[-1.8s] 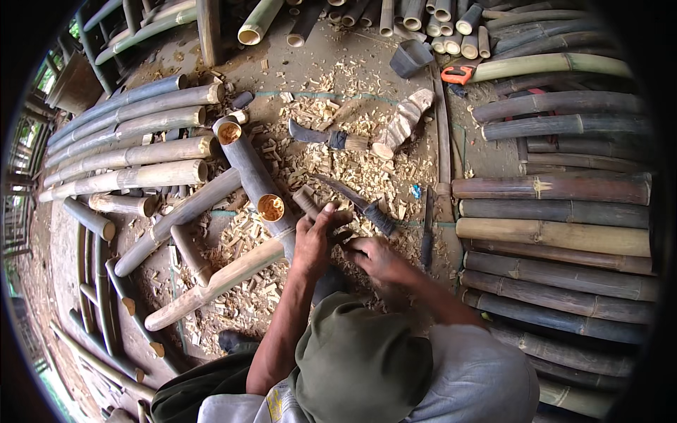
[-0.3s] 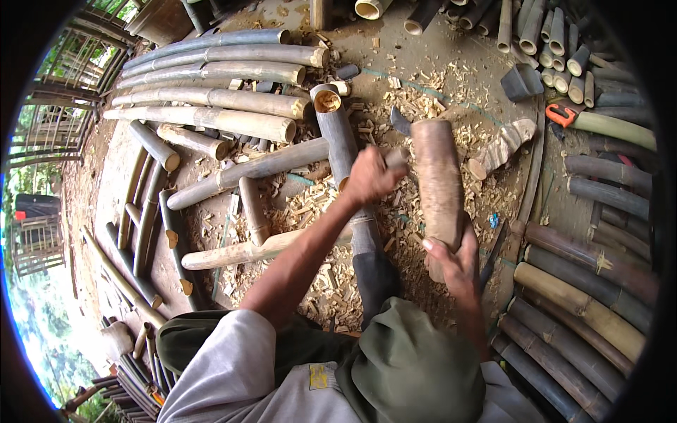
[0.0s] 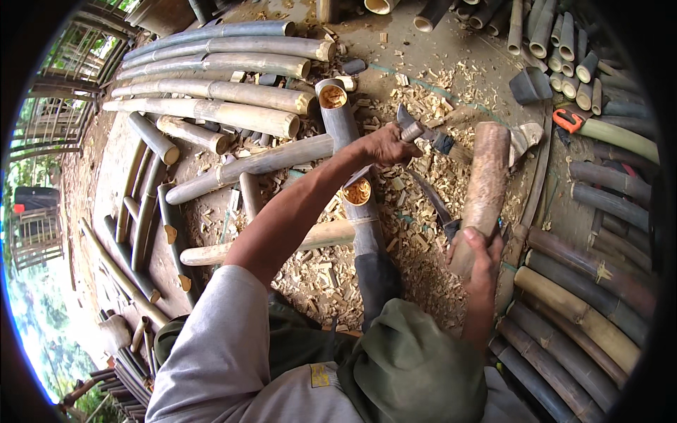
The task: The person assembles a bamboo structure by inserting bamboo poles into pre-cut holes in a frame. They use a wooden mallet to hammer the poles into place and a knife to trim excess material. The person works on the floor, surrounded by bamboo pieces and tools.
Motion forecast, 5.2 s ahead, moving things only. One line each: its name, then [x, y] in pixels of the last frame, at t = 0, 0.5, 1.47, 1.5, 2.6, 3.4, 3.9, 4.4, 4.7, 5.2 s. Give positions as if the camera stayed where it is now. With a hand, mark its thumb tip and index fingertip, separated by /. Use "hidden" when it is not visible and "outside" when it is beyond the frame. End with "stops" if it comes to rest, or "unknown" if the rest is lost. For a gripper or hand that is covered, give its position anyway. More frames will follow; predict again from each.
wooden mallet: [481, 196] [436, 133] [217, 181] [213, 181] [250, 204] [204, 215] [232, 226] [201, 218] [245, 209] [216, 185]
wooden-handled chisel: [386, 151] [378, 154] [309, 181] [308, 181] [321, 201] hidden hidden hidden hidden [312, 177]
left hand: [422, 151]/[410, 155] [407, 159]/[399, 158] [286, 159]/[300, 158] [287, 161]/[300, 160] [315, 177]/[314, 172] [319, 187]/[320, 175] [340, 178]/[341, 166] [363, 173]/[363, 156] [347, 162]/[341, 150] [298, 153]/[306, 162]
right hand: [469, 228]/[474, 211] [445, 186]/[456, 153] [318, 202]/[290, 113] [312, 200]/[275, 112] [348, 213]/[283, 163] [317, 212]/[241, 180] [336, 214]/[256, 189] [332, 222]/[249, 163] [365, 215]/[300, 151] [342, 197]/[275, 125]

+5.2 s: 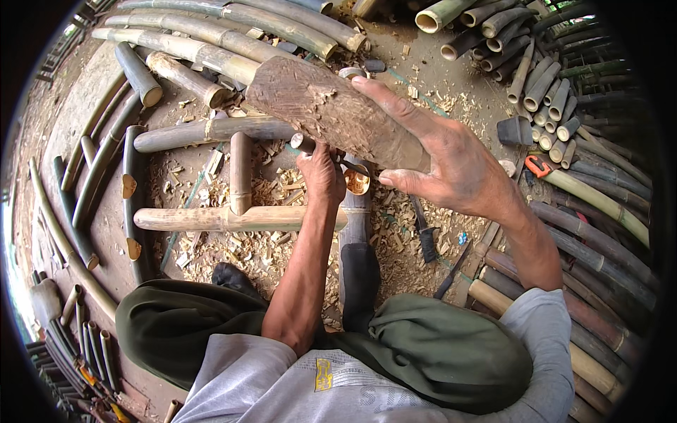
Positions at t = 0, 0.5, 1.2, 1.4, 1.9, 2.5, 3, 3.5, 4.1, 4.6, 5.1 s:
wooden mallet: [336, 114] [316, 150] [394, 252] [388, 246] stops
wooden-handled chisel: [326, 154] [310, 151] [283, 147] [407, 176] hidden hidden hidden hidden hidden hidden hidden
long pale bamboo pole: [201, 54] [201, 54] [201, 54] [201, 54] [201, 54] [201, 54] [188, 44] [197, 72] [217, 92] [359, 34] [474, 27]
left hand: [320, 127]/[323, 138] [351, 153]/[346, 142] [287, 133]/[286, 117] [410, 201]/[429, 177] [416, 194]/[409, 187] [257, 171]/[232, 164] [263, 168]/[237, 162] [256, 164]/[231, 160] [318, 142]/[330, 140] outside unknown
right hand: [401, 179]/[371, 87] [390, 192]/[327, 128] [393, 276]/[417, 255] [412, 255]/[424, 239] [454, 218]/[454, 211] [349, 134]/[354, 117] [293, 105]/[298, 73] [401, 200]/[415, 162] [438, 286]/[450, 266] [393, 236]/[399, 198] [366, 191]/[354, 159]

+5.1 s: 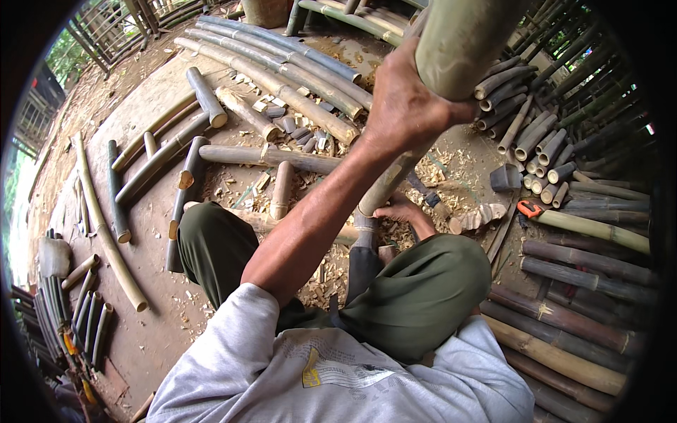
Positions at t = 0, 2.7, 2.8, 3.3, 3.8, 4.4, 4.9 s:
long pale bamboo pole: [439, 90] [470, 106] [425, 98] [217, 93] [233, 76] [327, 77] [305, 144]
left hand: [472, 109]/[448, 56] [506, 141]/[492, 85] [501, 140]/[493, 91] [463, 90]/[429, 34] [411, 49]/[379, 22] [358, 23]/[344, 28] [325, 128]/[327, 135]

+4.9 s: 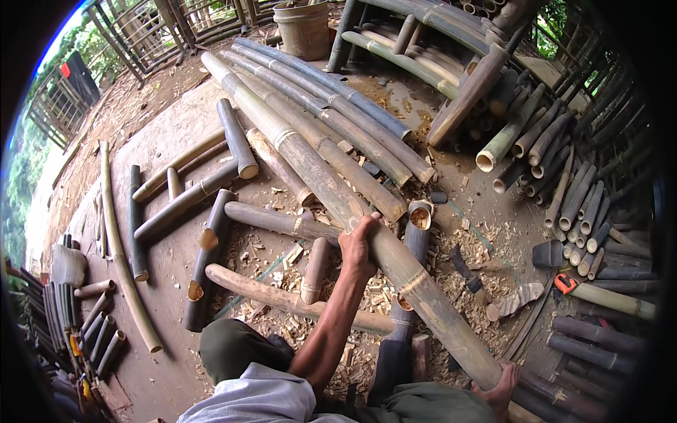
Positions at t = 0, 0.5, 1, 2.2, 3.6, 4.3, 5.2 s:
long pale bamboo pole: [344, 206] [327, 180] [343, 193] stops
broad knife with black-wrapped wooden handle: [472, 280] [472, 280] [472, 280] [446, 326] [449, 292] [447, 291] [425, 348]
left hand: [372, 213]/[373, 218] [321, 182]/[297, 178] [374, 249]/[398, 232] [442, 348]/[471, 320] [445, 294]/[463, 255] [443, 296]/[462, 257] [429, 348]/[458, 312]
right hand: [475, 385]/[499, 368] [411, 283]/[429, 265] [374, 286]/[372, 240] [441, 323]/[438, 324] [443, 286]/[450, 276] [444, 288]/[452, 279] [420, 349]/[426, 329]

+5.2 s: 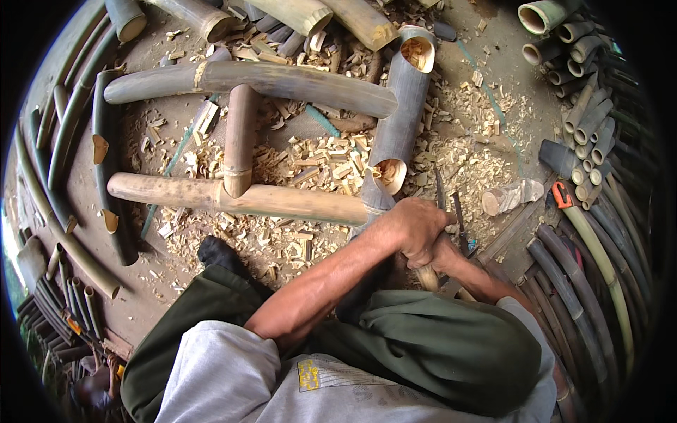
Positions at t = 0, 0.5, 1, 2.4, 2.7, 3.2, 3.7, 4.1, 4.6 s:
broad knife with black-wrapped wooden handle: [407, 241] [402, 235] [391, 239] [382, 244] [387, 250] [359, 189] [337, 174] [338, 171] [348, 171]
left hand: [416, 256]/[459, 208] [403, 258]/[440, 230] [391, 253]/[432, 227] [385, 276]/[358, 259] [391, 282]/[360, 262] [346, 206]/[330, 201] [308, 168]/[306, 172] [311, 163]/[310, 164] [331, 161]/[330, 165]
right hand: [401, 243]/[408, 210] [389, 254]/[388, 230] [377, 240]/[386, 204] [392, 203]/[381, 220] [393, 212]/[384, 228] [388, 168]/[373, 170] [374, 167]/[359, 166] [375, 165]/[360, 163] [380, 167]/[366, 165]

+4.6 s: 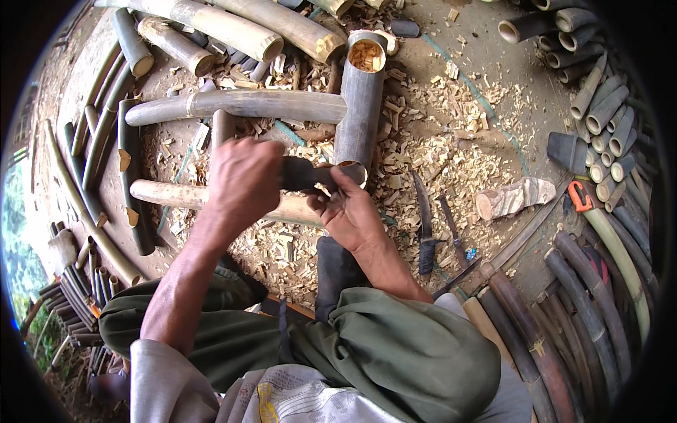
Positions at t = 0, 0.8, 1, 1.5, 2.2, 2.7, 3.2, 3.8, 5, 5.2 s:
broad knife with black-wrapped wooden handle: [298, 174] [291, 184] [300, 176] [323, 237] [307, 234] [316, 227] [339, 182] [396, 184] [402, 205] [394, 229]
left hand: [274, 166]/[273, 169] [261, 195]/[260, 185] [268, 175]/[263, 168] [292, 250]/[291, 235] [286, 255]/[280, 247] [312, 253]/[300, 239] [309, 210]/[303, 207] [405, 191]/[451, 158] [419, 225]/[431, 152] [406, 244]/[430, 178]
right hand: [337, 170]/[324, 169] [323, 170]/[310, 170] [331, 168]/[316, 166] [352, 215]/[336, 216] [335, 207]/[322, 213] [331, 195]/[324, 207] [346, 187]/[325, 189] [405, 178]/[416, 172] [400, 223]/[397, 200] [376, 237]/[383, 206]

